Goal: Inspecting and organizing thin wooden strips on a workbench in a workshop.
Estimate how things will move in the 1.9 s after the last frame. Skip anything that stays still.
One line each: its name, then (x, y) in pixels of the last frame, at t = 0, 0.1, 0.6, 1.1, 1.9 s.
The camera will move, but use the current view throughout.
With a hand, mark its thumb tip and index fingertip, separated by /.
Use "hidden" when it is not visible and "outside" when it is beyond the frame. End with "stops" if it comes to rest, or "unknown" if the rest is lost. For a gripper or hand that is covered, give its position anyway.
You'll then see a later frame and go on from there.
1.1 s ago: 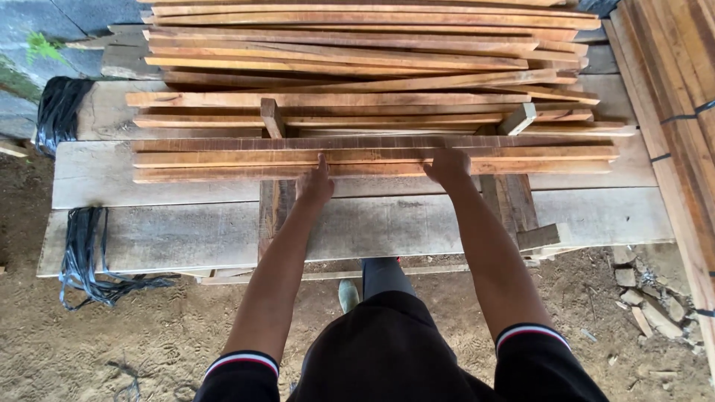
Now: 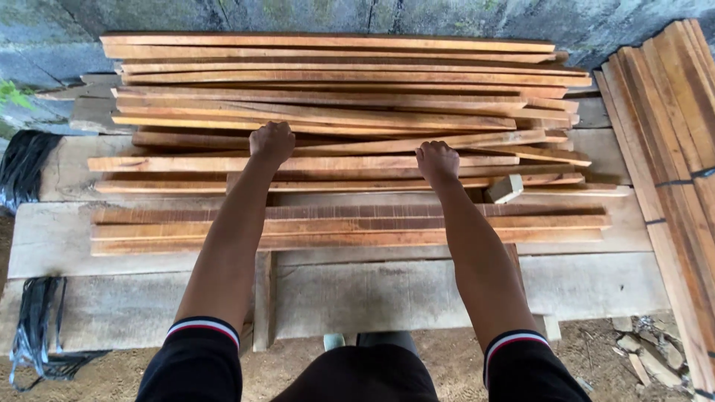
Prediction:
long thin wooden strip: (322, 98) (322, 98) (331, 97) (339, 99) (340, 198)
left hand: (289, 137)/(285, 137) (284, 127)/(283, 122) (281, 111)/(282, 93) (286, 91)/(282, 96) (269, 197)/(261, 168)
right hand: (419, 151)/(425, 151) (422, 139)/(426, 137) (415, 109)/(421, 92) (437, 123)/(440, 111) (430, 199)/(429, 178)

